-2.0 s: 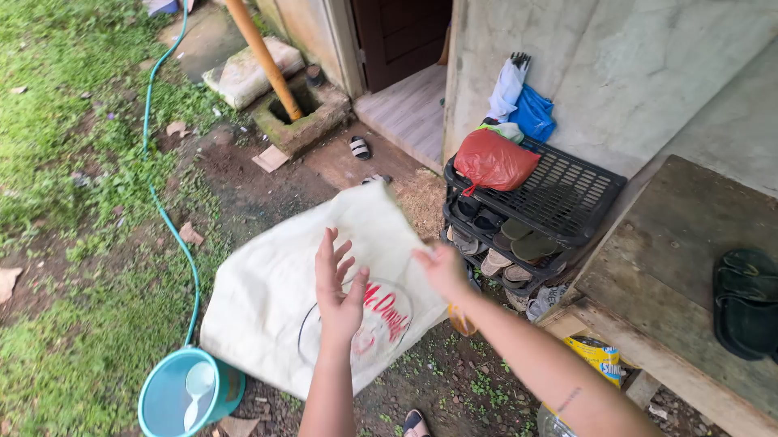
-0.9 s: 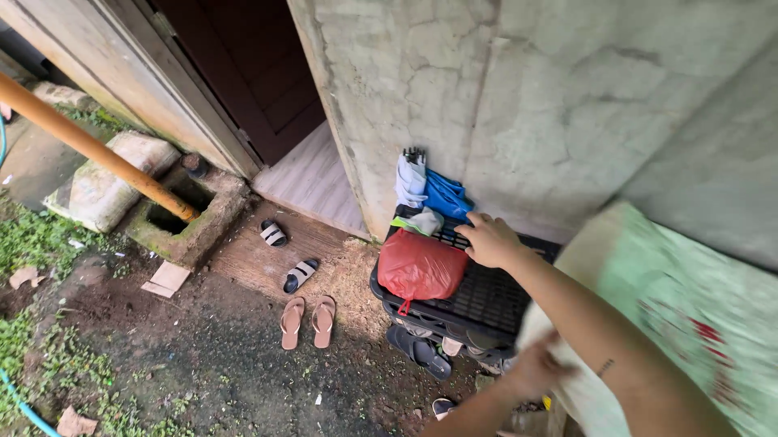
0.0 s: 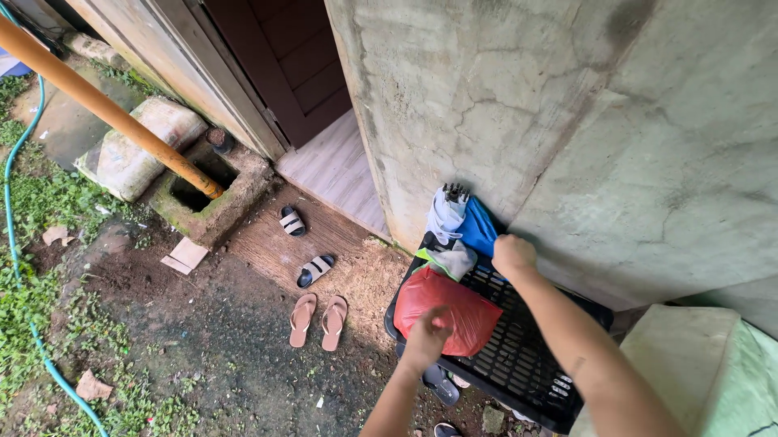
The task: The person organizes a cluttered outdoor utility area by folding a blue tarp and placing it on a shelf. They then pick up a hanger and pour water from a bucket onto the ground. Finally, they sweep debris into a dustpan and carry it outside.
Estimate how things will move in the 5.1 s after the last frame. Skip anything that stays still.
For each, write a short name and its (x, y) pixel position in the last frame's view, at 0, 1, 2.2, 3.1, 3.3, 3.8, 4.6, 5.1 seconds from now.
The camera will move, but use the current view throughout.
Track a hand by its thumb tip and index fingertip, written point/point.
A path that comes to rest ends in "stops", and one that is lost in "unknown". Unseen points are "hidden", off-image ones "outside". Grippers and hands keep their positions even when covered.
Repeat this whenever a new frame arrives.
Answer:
folded blue tarp: (478, 227) (236, 392) outside outside outside outside outside outside
dustpan with long black handle: (10, 63) (10, 63) (10, 63) (10, 63) (10, 63) (10, 63) (10, 63) (49, 42)
left hand: (450, 330)/(447, 307) (272, 362)/(257, 366) (21, 381)/outside outside outside outside outside outside
right hand: (503, 252)/(503, 250) (451, 251)/(438, 222) (114, 271)/(110, 259) (28, 130)/(31, 117) (68, 93)/(76, 81) (60, 22)/(67, 13) outside outside

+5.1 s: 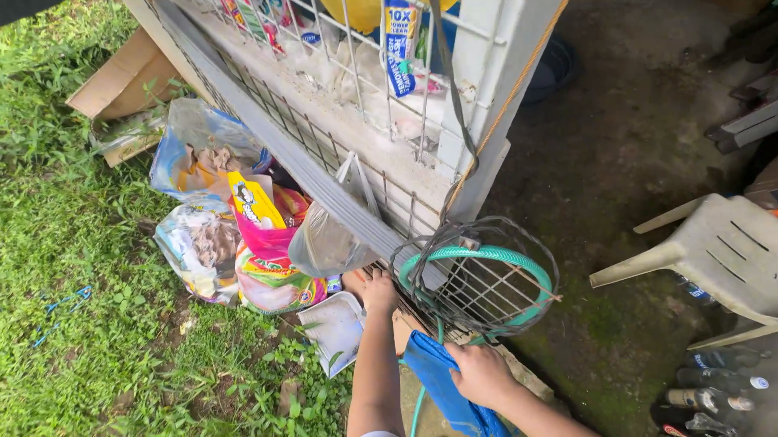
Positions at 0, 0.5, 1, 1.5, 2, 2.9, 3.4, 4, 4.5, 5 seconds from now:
folded blue tarp: (444, 386) (488, 395) (617, 430) (676, 374) (649, 261) (694, 98) (746, 15) outside outside outside
dustpan with long black handle: (336, 330) (346, 352) outside (667, 377) (615, 257) (678, 58) outside outside outside hidden
left hand: (387, 286)/(384, 270) (335, 350)/(327, 337) (534, 415)/(557, 401) (584, 332)/(610, 331) (585, 222)/(601, 214) (638, 81)/(647, 79) (670, 39)/(679, 36) (683, 39)/(694, 36) (624, 6)/(628, 4) outside
right hand: (454, 370)/(450, 349) (497, 377)/(495, 350) (627, 406)/(628, 383) (703, 377)/(719, 358) (685, 263)/(703, 250) (725, 95)/(744, 87) (775, 16)/outside outside outside outside

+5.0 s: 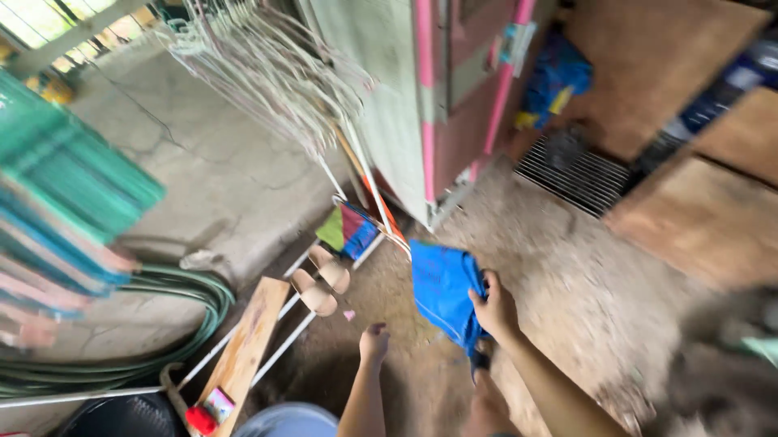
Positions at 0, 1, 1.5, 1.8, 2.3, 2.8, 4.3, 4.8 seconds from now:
folded blue tarp: (446, 291) (424, 229) (436, 249) (432, 245) (417, 235) (441, 249) (623, 184) (642, 144)
folded green, red and blue sack: (348, 231) (357, 211) (367, 212) (367, 212) (367, 220) (380, 239) (692, 179) (714, 112)
left hand: (388, 330)/(383, 320) (364, 253)/(359, 251) (354, 254)/(349, 256) (378, 257)/(371, 259) (373, 252)/(367, 250) (369, 263)/(364, 257) (568, 253)/(567, 223) (583, 251)/(575, 215)
right hand: (470, 290)/(481, 275) (432, 228)/(425, 218) (443, 245)/(439, 233) (439, 238)/(436, 227) (428, 229)/(425, 216) (449, 247)/(451, 223) (650, 215)/(680, 190) (670, 159)/(670, 133)

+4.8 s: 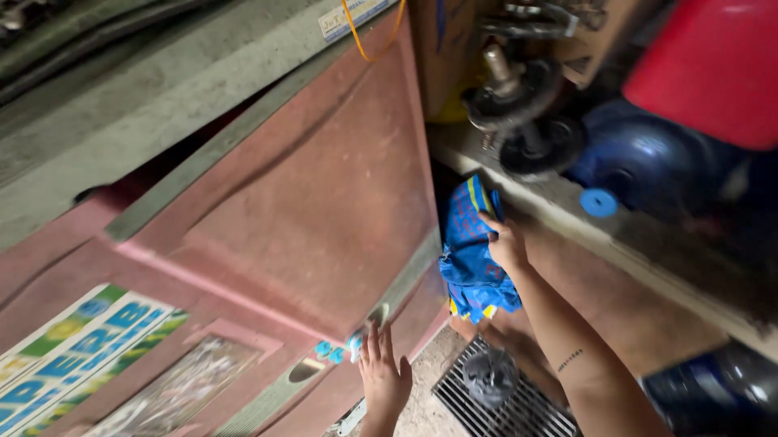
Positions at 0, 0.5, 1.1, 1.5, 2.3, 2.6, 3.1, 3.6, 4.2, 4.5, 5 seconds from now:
folded blue tarp: (468, 218) (450, 218) (403, 165) (403, 165) hidden hidden hidden hidden hidden hidden hidden
folded green, red and blue sack: (484, 200) (446, 186) hidden hidden hidden hidden hidden hidden hidden hidden hidden
pair of beige slide sandals: (201, 390) (201, 390) (201, 390) (201, 390) (201, 390) (201, 390) (201, 390) (220, 318) (234, 340) (191, 380) (186, 423)
left hand: (403, 361)/(384, 324) (394, 360)/(380, 326) (366, 309)/(337, 281) (342, 286)/(307, 272) (296, 340)/(259, 355) (292, 323)/(265, 336) (235, 382)/(210, 396) (234, 395)/(220, 404) (234, 399)/(220, 406) (225, 434)/outside (235, 422)/(230, 427)
right hand: (491, 233)/(481, 210) (464, 225)/(441, 196) (415, 217)/(404, 207) (341, 236)/(335, 232) (270, 280)/(266, 279) (276, 278)/(261, 283) (231, 317)/(215, 322) (247, 320)/(236, 320) (255, 340)/(253, 333) (214, 383)/(210, 376) (219, 400)/(206, 402)

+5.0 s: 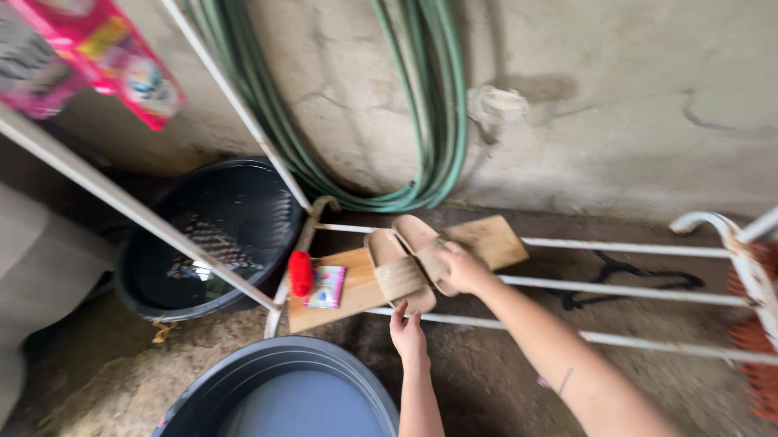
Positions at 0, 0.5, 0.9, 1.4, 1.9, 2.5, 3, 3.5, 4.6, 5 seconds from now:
black plastic hanger: (626, 277) (626, 277) (626, 277) (626, 277) (622, 339) (632, 332) (624, 338) (632, 339) (617, 331) (575, 360)
left hand: (417, 310)/(407, 299) (465, 355)/(466, 355) (483, 364)/(481, 344) (483, 407)/(480, 360) (498, 412)/(491, 365) (505, 403)/(499, 357) (512, 401)/(504, 355) (516, 402)/(508, 356) (517, 399)/(502, 351) (508, 379)/(498, 335)
right hand: (442, 275)/(434, 253) (608, 343)/(602, 339) (574, 387)/(564, 375) (526, 339)/(529, 339) (534, 333)/(538, 337) (551, 334)/(552, 337) (550, 338)/(547, 333) (553, 335)/(549, 334) (535, 321)/(542, 328) (518, 338)/(516, 331)

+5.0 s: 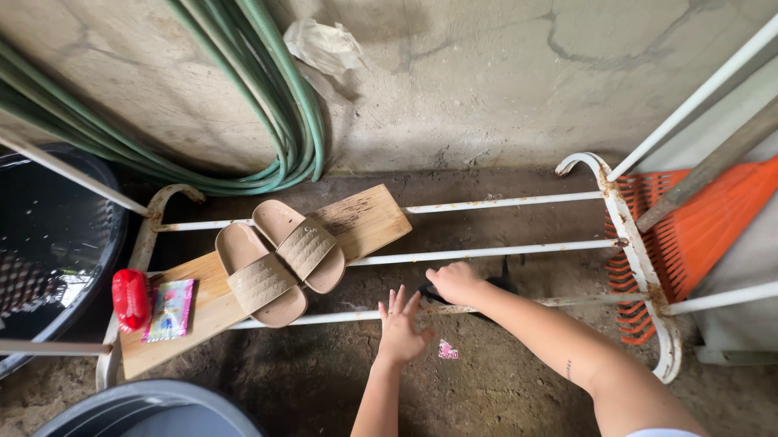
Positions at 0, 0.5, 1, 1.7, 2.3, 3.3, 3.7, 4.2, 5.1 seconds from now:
black plastic hanger: (492, 291) (442, 240) (498, 92) hidden hidden hidden outside outside (333, 362)
left hand: (433, 330)/(417, 290) (379, 269)/(361, 231) (428, 219)/(381, 143) unknown
right hand: (442, 283)/(439, 277) (385, 259)/(375, 240) (507, 111)/(459, 41) unknown

